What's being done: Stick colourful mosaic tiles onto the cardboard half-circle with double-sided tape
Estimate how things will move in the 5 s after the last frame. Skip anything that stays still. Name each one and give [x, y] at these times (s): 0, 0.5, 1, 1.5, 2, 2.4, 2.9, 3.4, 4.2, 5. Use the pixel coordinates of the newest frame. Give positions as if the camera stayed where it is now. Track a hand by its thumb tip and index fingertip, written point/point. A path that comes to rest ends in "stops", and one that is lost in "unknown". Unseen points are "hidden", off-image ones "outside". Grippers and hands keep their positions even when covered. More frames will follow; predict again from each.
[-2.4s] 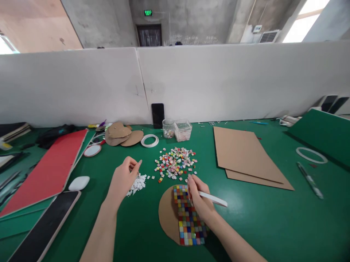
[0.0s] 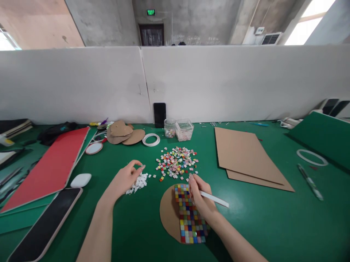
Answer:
left hand: [143, 169]/[142, 169] [137, 167]/[140, 167] [139, 169]/[141, 169] [144, 178]/[144, 169] [141, 171]/[144, 169] [143, 171]/[143, 169] [141, 171]/[144, 167] [151, 168]/[149, 164] [150, 168]/[147, 164] [138, 165]/[142, 159]

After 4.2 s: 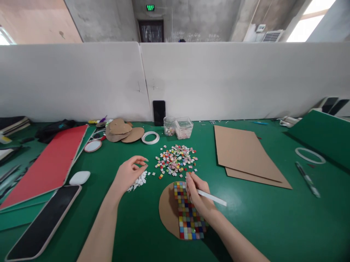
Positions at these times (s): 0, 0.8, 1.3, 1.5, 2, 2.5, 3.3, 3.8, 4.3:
left hand: [148, 166]/[146, 162] [136, 162]/[141, 157] [140, 159]/[138, 157] [139, 160]/[139, 162] [140, 170]/[139, 171] [138, 171]/[141, 164] [180, 181]/[183, 175] [186, 183]/[188, 174] [180, 175]/[185, 172]
right hand: [186, 178]/[190, 189] [187, 177]/[190, 189] [187, 177]/[190, 189] [187, 177]/[190, 189] [185, 179]/[189, 190] [185, 179]/[189, 189] [181, 178]/[185, 192] [182, 178]/[183, 193] [184, 175]/[188, 194]

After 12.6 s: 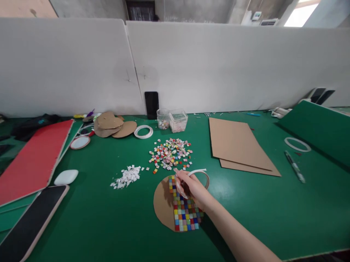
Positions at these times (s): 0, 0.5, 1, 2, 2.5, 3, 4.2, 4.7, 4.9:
white double-sided tape roll: [195, 180] [193, 182] [192, 182] [189, 187] stops
right hand: [177, 169]/[181, 187] [175, 171]/[180, 188] [173, 175]/[176, 190] [170, 178]/[177, 195] stops

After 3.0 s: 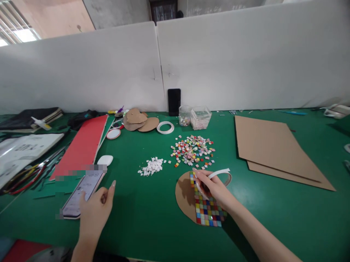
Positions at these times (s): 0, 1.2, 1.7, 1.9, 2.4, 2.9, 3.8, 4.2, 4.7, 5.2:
left hand: [117, 188]/[108, 202] [113, 186]/[105, 201] [115, 187]/[106, 200] [114, 186]/[104, 201] [114, 186]/[104, 201] [113, 186]/[104, 201] [112, 185]/[104, 199] [114, 185]/[105, 198] [113, 184]/[104, 198] [112, 182]/[102, 197]

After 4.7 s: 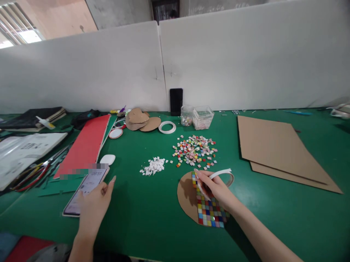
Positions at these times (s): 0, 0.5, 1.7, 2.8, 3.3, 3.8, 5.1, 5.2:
white double-sided tape roll: [217, 182] [217, 182] [219, 183] [211, 182] [204, 169] [199, 174] [198, 172] [198, 172]
left hand: [116, 183]/[107, 196] [115, 181]/[104, 196] [198, 173]/[192, 183] [197, 170]/[200, 169] [195, 167]/[199, 159] [188, 157]/[185, 165] [191, 159]/[192, 167] [192, 160]/[191, 167]
right hand: [196, 170]/[203, 187] [196, 170]/[203, 187] [200, 171]/[201, 184] [215, 175]/[215, 192] [207, 165]/[202, 177] [209, 174]/[204, 188] [204, 172]/[205, 187] [204, 173]/[204, 187]

